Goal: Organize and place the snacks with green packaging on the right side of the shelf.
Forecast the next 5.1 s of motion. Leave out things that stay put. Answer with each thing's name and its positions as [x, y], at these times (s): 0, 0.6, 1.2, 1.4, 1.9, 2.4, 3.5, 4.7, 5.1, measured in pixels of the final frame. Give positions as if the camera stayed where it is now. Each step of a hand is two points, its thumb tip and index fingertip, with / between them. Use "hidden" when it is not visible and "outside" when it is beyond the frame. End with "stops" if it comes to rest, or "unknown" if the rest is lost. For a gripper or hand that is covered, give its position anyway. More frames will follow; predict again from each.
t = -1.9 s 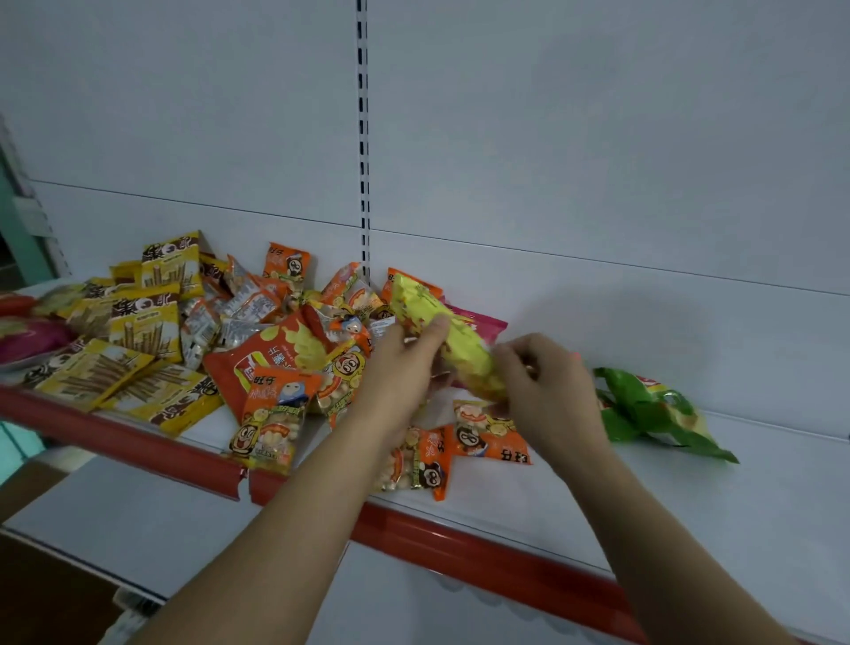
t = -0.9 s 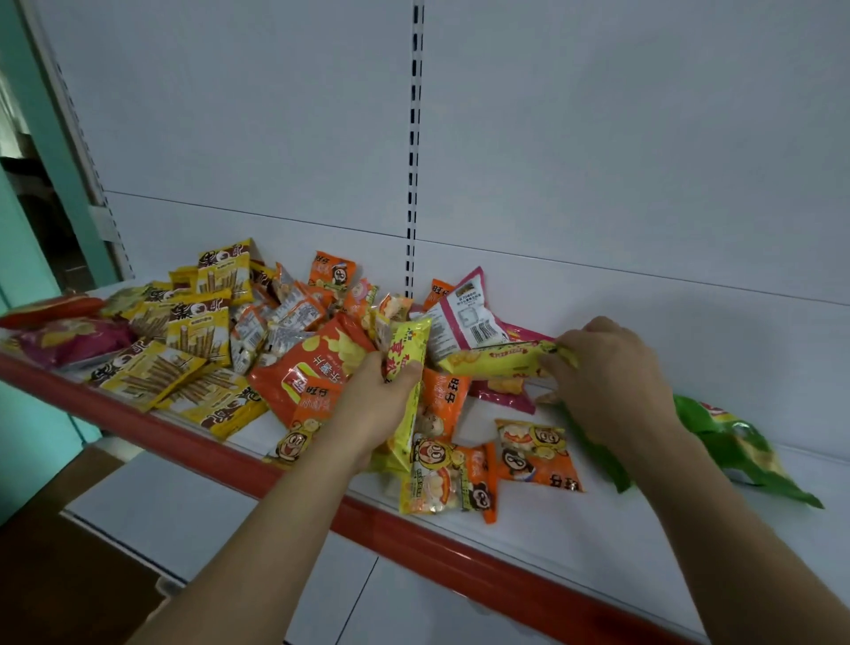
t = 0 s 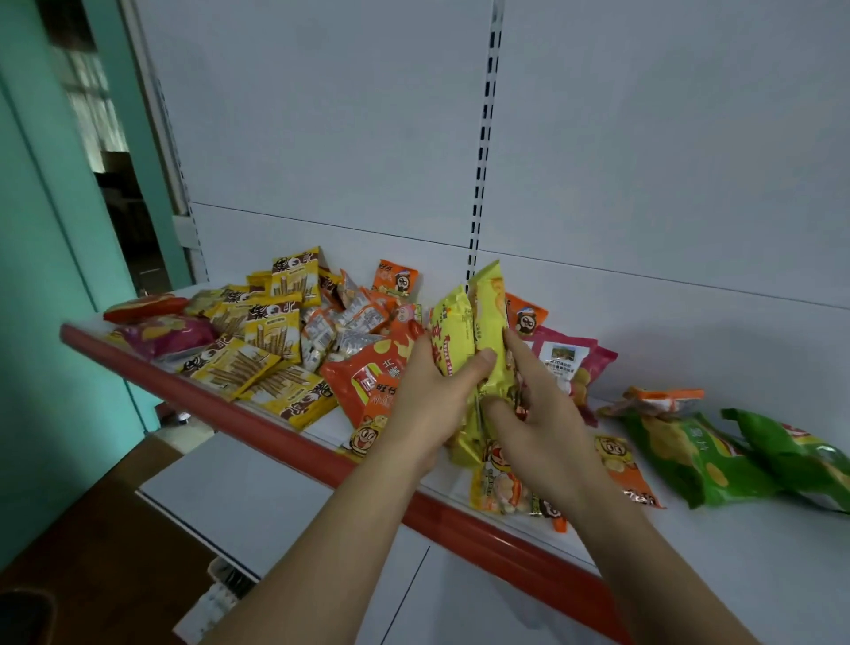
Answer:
long yellow-green snack packet: [454, 352] outside hidden hidden outside outside outside stops
long yellow-green snack packet: [493, 346] outside hidden hidden outside outside outside stops
green chip bag: [797, 459] [797, 459] [797, 459] [797, 459] [797, 459] [797, 459] [797, 459] [802, 440] [634, 415]
left hand: [498, 343]/[465, 324] outside unknown
right hand: [486, 393]/[502, 320] outside unknown

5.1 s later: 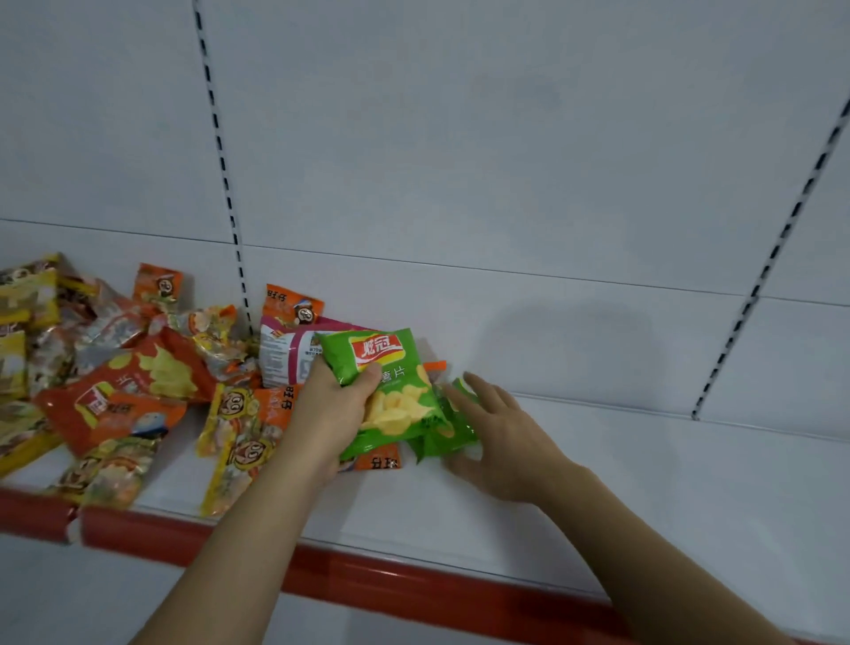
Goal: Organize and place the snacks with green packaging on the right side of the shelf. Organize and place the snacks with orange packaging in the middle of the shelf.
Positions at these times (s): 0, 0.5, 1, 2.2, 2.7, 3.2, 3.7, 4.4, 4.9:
green chip bag: [382, 388] [417, 406] [613, 446] [827, 457] [843, 457] [834, 451] stops
green chip bag: [449, 423] [523, 378] [615, 424] [824, 439] outside outside stops
small orange snack packet: [433, 370] [433, 370] [433, 370] [433, 370] [433, 370] [433, 370] [433, 370] [407, 394] [313, 373]
small orange snack packet: [375, 456] [375, 456] [375, 456] [375, 456] [375, 456] [375, 456] [375, 456] [382, 431] [349, 436]
left hand: [378, 358]/[371, 347] [420, 380]/[414, 362] [649, 405]/[635, 397] outside/[823, 417] outside/[808, 390] [800, 476]/[709, 419] [478, 534]/[407, 475] [381, 428]/[359, 446] [309, 355]/[318, 354]
right hand: [444, 454]/[446, 382] [569, 404]/[555, 394] [722, 442]/[672, 420] outside outside outside/[825, 433] [548, 558]/[530, 458] [424, 399]/[416, 394] [364, 424]/[370, 378]

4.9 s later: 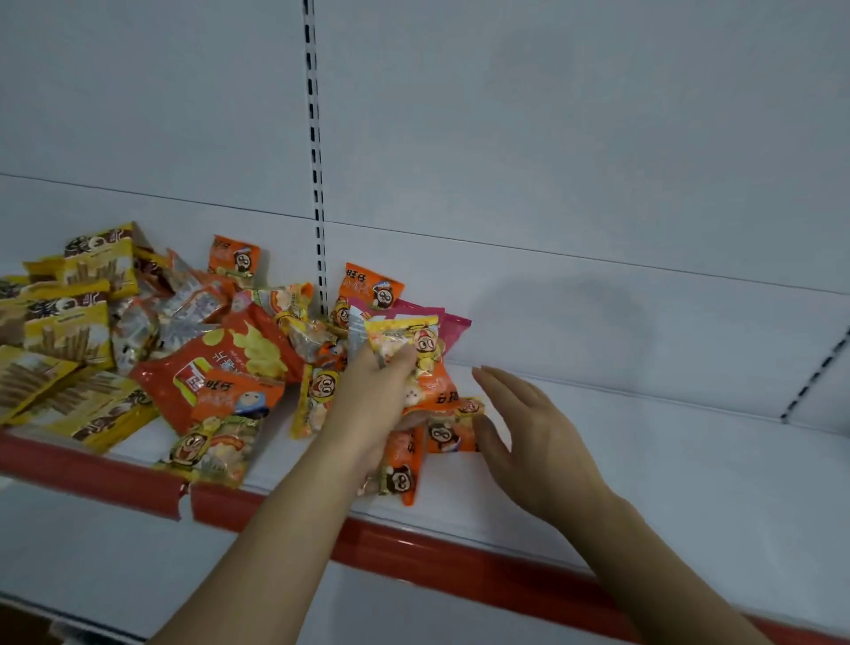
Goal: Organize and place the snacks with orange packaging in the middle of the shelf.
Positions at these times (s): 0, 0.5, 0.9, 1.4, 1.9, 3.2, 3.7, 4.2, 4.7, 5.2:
small orange snack packet: [412, 359] [357, 383] [366, 369] [310, 378] [295, 374] [257, 379] [471, 385] [823, 427] [776, 414] [752, 424]
small orange snack packet: [454, 427] [465, 415] [370, 391] [314, 396] [296, 384] [264, 385] [494, 404] outside [801, 427] [761, 430]
small orange snack packet: [394, 468] [394, 468] [394, 468] [394, 409] [304, 366] [274, 374] [508, 401] outside [819, 423] [772, 429]
small orange snack packet: [319, 399] [319, 399] [319, 399] [319, 399] hidden [290, 360] [522, 396] outside [825, 414] [777, 427]
left hand: [411, 341]/[419, 340] [355, 353]/[358, 346] [384, 343]/[389, 344] [305, 347]/[295, 335] [319, 352]/[305, 337] [280, 359]/[258, 346] [502, 349]/[484, 343] outside [835, 408]/[823, 415] [793, 393]/[763, 405]
right hand: [473, 416]/[472, 368] [469, 416]/[466, 413] [388, 423]/[370, 373] [386, 429]/[398, 386] [327, 393]/[317, 376] [283, 425]/[265, 392] [519, 391]/[540, 347] outside outside outside/[837, 410]

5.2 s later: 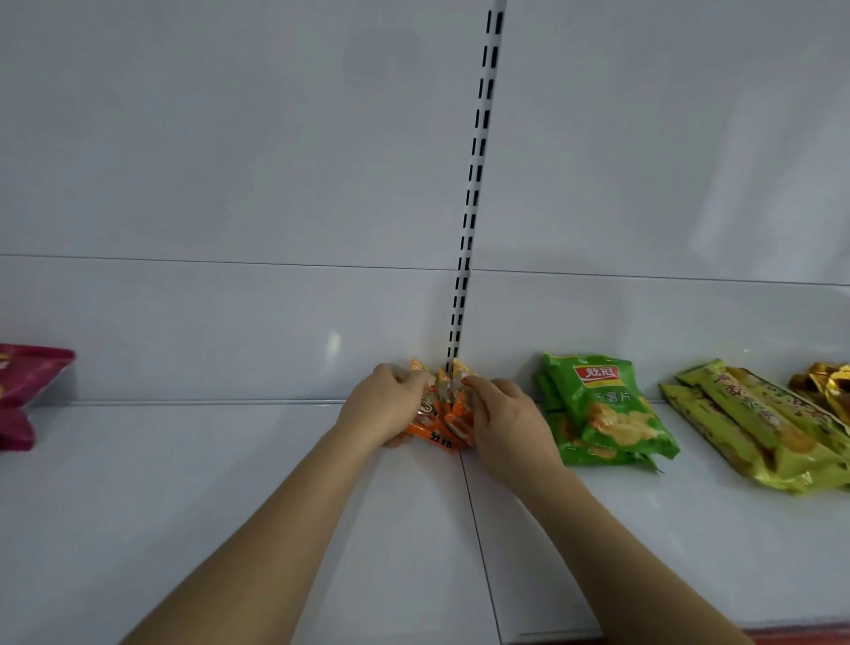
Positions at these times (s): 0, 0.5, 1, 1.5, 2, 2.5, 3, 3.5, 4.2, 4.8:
small orange snack packet: [444, 410] [435, 411] [463, 401] [463, 401] hidden hidden hidden hidden hidden hidden
small orange snack packet: [454, 406] [447, 407] [478, 404] [478, 404] hidden hidden hidden hidden hidden hidden
small orange snack packet: [461, 403] [455, 405] [485, 418] stops
left hand: [422, 374]/[412, 389] [390, 374]/[360, 371] [246, 424]/[206, 379] outside outside outside outside outside outside outside
right hand: [477, 397]/[468, 382] [456, 393]/[463, 374] [280, 444]/[312, 379] outside outside outside outside outside outside outside

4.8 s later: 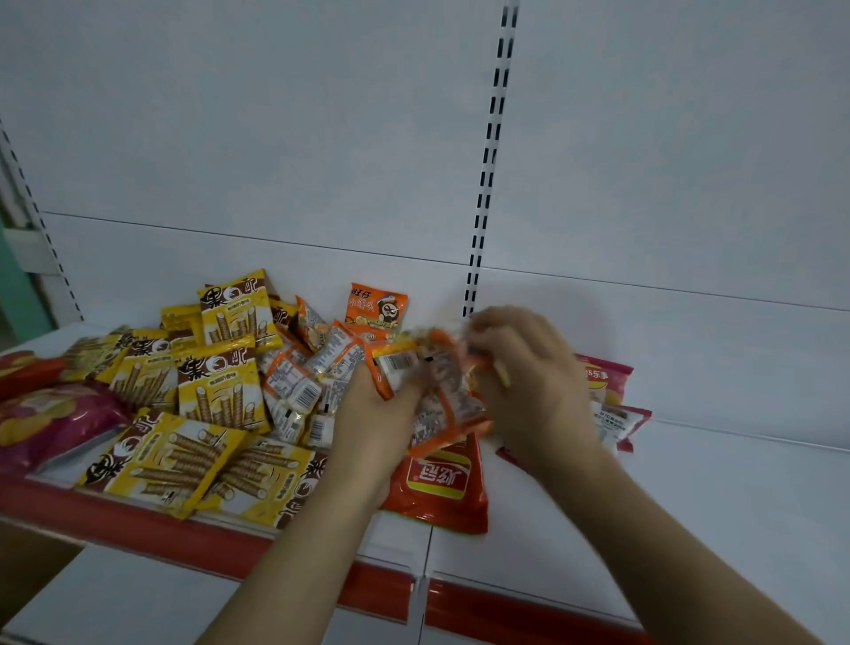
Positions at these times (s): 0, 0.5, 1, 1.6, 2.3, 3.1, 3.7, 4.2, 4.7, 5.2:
small orange snack packet: [422, 419] [382, 416] [358, 427] [356, 432] [332, 440] [524, 457] outside outside outside outside
small orange snack packet: [405, 386] [343, 390] [325, 403] [342, 405] [298, 401] [480, 398] outside outside outside outside
small orange snack packet: [449, 386] [390, 383] [370, 393] [372, 410] [343, 418] [533, 440] outside outside outside outside
small orange snack packet: [432, 359] [432, 359] [444, 343] [391, 416] [353, 397] [551, 438] outside outside outside outside
small orange snack packet: hidden hidden [471, 379] [454, 369] [433, 358] [561, 405] outside outside outside outside
left hand: [424, 357]/[422, 352] [363, 360]/[357, 347] [343, 370]/[334, 352] [356, 324]/[366, 341] [353, 390]/[332, 360] [508, 366]/[499, 359] outside outside outside outside
right hand: [473, 348]/[474, 340] [469, 352]/[469, 336] [462, 320]/[477, 321] [399, 369]/[406, 359] [430, 371]/[451, 354] [569, 380]/[564, 381] outside outside outside outside

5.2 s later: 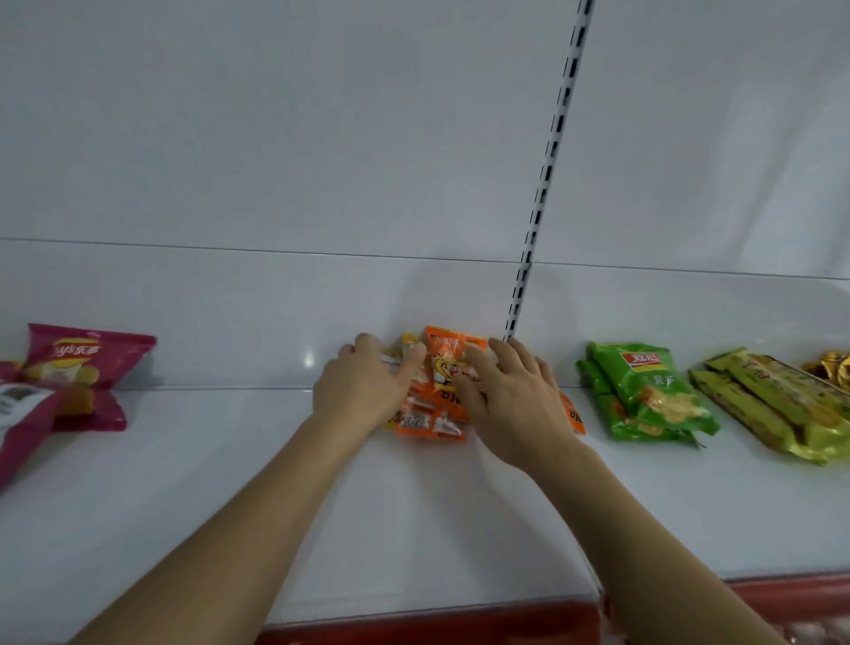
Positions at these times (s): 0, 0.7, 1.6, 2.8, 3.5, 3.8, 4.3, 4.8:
small orange snack packet: [428, 410] [354, 441] hidden hidden hidden hidden hidden hidden
small orange snack packet: [412, 379] [332, 408] hidden hidden hidden hidden hidden hidden
small orange snack packet: [438, 392] [370, 413] hidden hidden hidden hidden hidden hidden
small orange snack packet: [448, 382] [394, 408] hidden hidden hidden hidden hidden hidden
small orange snack packet: [456, 366] [391, 380] hidden hidden hidden hidden hidden hidden
left hand: [420, 343]/[375, 351] [68, 419]/[51, 378] outside outside outside outside outside outside
right hand: [460, 371]/[468, 345] [87, 448]/[141, 374] outside outside outside outside outside outside

